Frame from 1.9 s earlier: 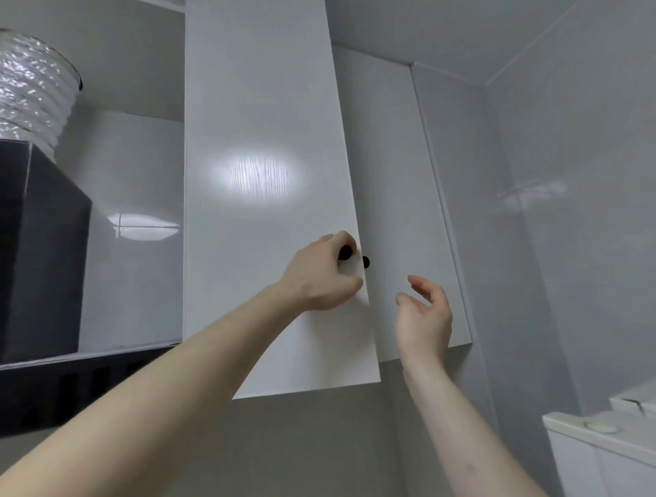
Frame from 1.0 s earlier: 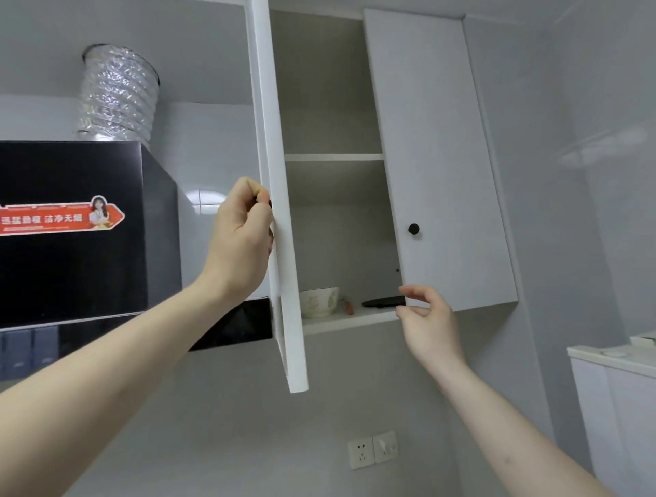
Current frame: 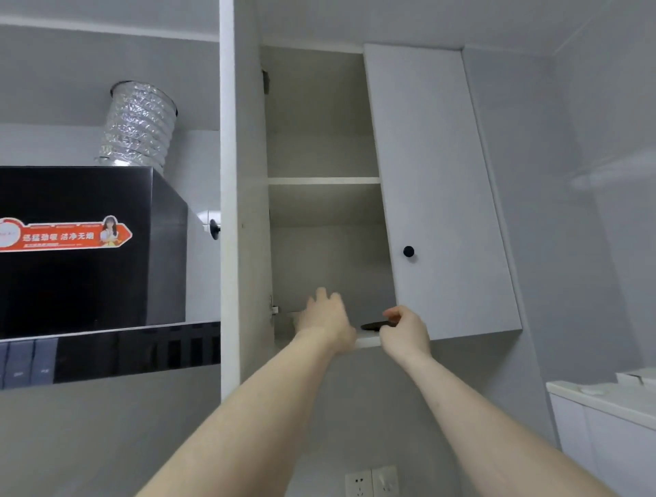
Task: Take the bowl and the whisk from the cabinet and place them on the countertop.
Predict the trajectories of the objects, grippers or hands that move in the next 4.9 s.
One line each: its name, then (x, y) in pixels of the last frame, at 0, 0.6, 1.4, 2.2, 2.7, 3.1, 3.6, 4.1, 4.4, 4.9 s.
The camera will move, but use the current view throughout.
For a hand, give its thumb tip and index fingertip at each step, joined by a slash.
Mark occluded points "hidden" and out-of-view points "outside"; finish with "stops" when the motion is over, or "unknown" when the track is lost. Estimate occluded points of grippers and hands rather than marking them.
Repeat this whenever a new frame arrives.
white bowl with dark rim: (298, 320) (326, 315) (323, 319) (325, 299) (344, 293) (369, 338) hidden hidden hidden hidden
wire whisk with orange handle: (343, 326) (343, 326) (346, 322) (356, 288) (376, 286) (381, 290) outside outside hidden hidden
left hand: (346, 326)/(334, 305) (325, 321)/(312, 305) (325, 320)/(301, 313) (332, 313)/(313, 306) (347, 310)/(327, 300) (366, 371)/(337, 351) unknown
right hand: (388, 331)/(384, 314) (353, 314)/(361, 315) (355, 327)/(355, 328) (364, 305)/(366, 307) (380, 303)/(377, 315) (377, 343)/(372, 348) outside unknown

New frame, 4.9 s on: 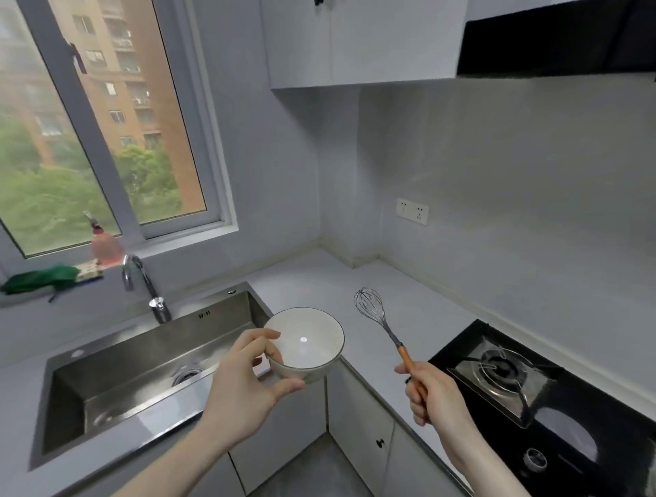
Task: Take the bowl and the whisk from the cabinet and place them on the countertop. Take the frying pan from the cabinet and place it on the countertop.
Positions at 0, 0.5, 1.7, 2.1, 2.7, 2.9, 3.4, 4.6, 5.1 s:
white bowl with dark rim: (303, 343) (283, 288) (315, 262) (314, 257) (318, 254) (318, 255) (317, 249) hidden hidden
wire whisk with orange handle: (393, 337) (352, 299) (358, 271) (347, 268) (340, 270) (338, 269) (336, 265) hidden hidden
left hand: (303, 386)/(280, 370) (283, 314)/(269, 302) (318, 277)/(309, 273) (315, 272)/(309, 268) (316, 267)/(312, 265) (315, 267)/(314, 264) (309, 264)/(316, 257) (578, 318)/(641, 307) unknown
right hand: (412, 368)/(397, 376) (362, 326)/(352, 320) (358, 285)/(354, 284) (346, 282)/(343, 279) (335, 282)/(334, 281) (335, 280)/(333, 278) (335, 276)/(342, 273) outside unknown

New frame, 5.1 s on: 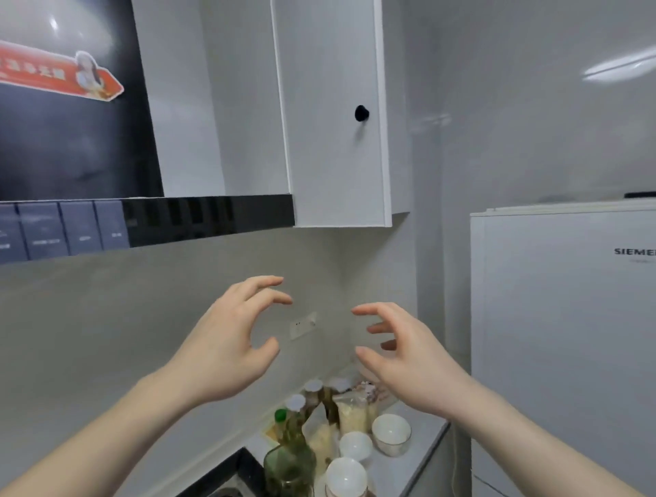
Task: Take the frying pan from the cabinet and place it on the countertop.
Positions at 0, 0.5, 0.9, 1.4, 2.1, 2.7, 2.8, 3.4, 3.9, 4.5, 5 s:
flat black two-handled frying pan: hidden hidden (355, 206) (355, 206) (355, 206) (342, 206) (343, 206) (348, 202) (350, 186) (369, 162) (395, 160)
left hand: (276, 338)/(293, 304) (366, 245)/(372, 198) (359, 240)/(351, 240) (379, 250)/(370, 231) (330, 230)/(324, 218) (324, 230)/(325, 216) (325, 229)/(326, 216) (328, 230)/(327, 217) (331, 230)/(329, 217) (331, 231)/(328, 216) (335, 235)/(330, 215)
right hand: (358, 346)/(351, 310) (413, 257)/(411, 233) (397, 232)/(394, 214) (369, 219)/(361, 205) (346, 207)/(337, 200) (335, 209)/(333, 207) (337, 207)/(335, 205) (346, 199)/(337, 200) (334, 182)/(333, 187) (356, 135)/(352, 139) (386, 124)/(382, 129)

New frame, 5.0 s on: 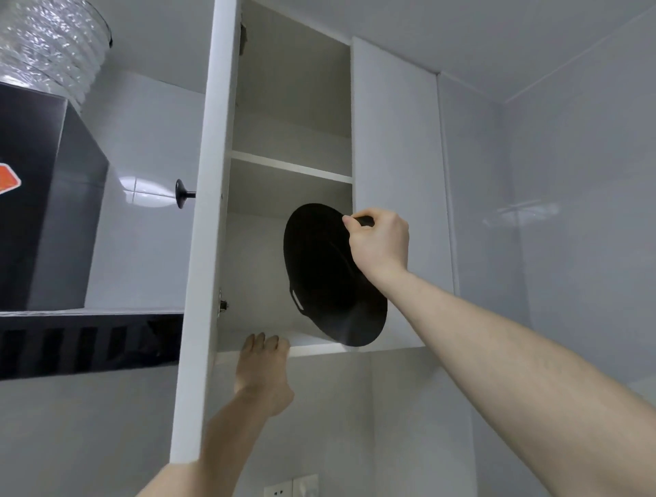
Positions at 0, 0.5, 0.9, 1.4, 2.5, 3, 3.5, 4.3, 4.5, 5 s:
white cabinet door with black knob: (210, 205) (210, 205) (221, 110) (246, 94) (296, 176) (295, 193) (297, 200) (208, 277) (208, 277) hidden
flat black two-handled frying pan: (334, 275) (379, 300) (505, 476) hidden outside outside outside outside hidden hidden
left hand: (279, 383)/(284, 345) (327, 490)/(340, 401) (227, 480)/(214, 320) (196, 473)/(253, 318) (233, 380)/(276, 337) (234, 384)/(275, 333) (228, 400)/(259, 361) unknown
right hand: (349, 214)/(348, 221) (381, 202)/(382, 212) (438, 264)/(439, 272) (454, 440)/(462, 446) (372, 415)/(377, 419) (353, 436)/(349, 421) (345, 445)/(338, 430) outside unknown

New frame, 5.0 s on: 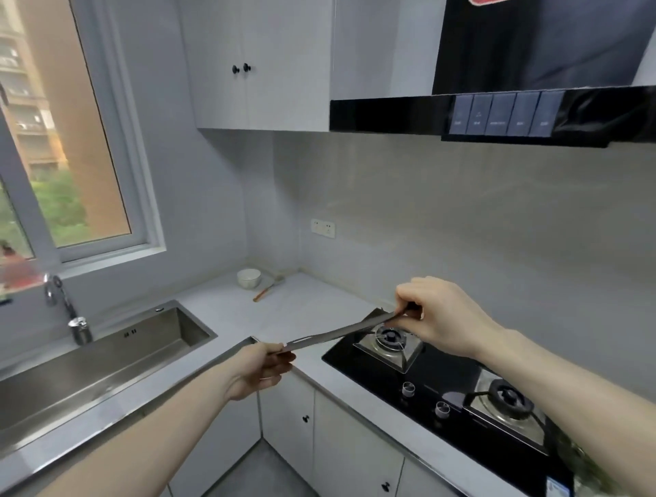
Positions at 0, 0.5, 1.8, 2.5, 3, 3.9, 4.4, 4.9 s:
flat black two-handled frying pan: (343, 332) (294, 328) (281, 324) (295, 308) (300, 300) (303, 293) stops
left hand: (283, 348)/(291, 354) (240, 333)/(242, 337) (250, 312)/(250, 317) (271, 303)/(267, 306) (282, 298)/(277, 300) (277, 302)/(281, 300) (251, 325)/(262, 317) (253, 338)/(264, 334)
right hand: (390, 325)/(408, 319) (346, 340)/(347, 330) (299, 337)/(302, 333) (307, 316)/(310, 316) (309, 305)/(312, 307) (306, 304)/(317, 307) (290, 339)/(297, 325) (283, 361)/(296, 358)

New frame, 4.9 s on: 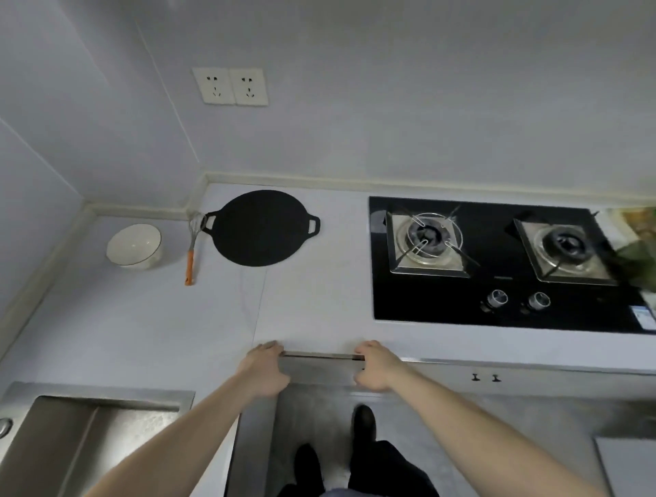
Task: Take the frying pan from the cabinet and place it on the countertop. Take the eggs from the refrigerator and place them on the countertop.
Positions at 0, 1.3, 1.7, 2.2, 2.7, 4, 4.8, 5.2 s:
left hand: (284, 375)/(281, 345) outside outside outside outside outside outside outside
right hand: (358, 375)/(356, 347) outside outside outside outside outside outside outside

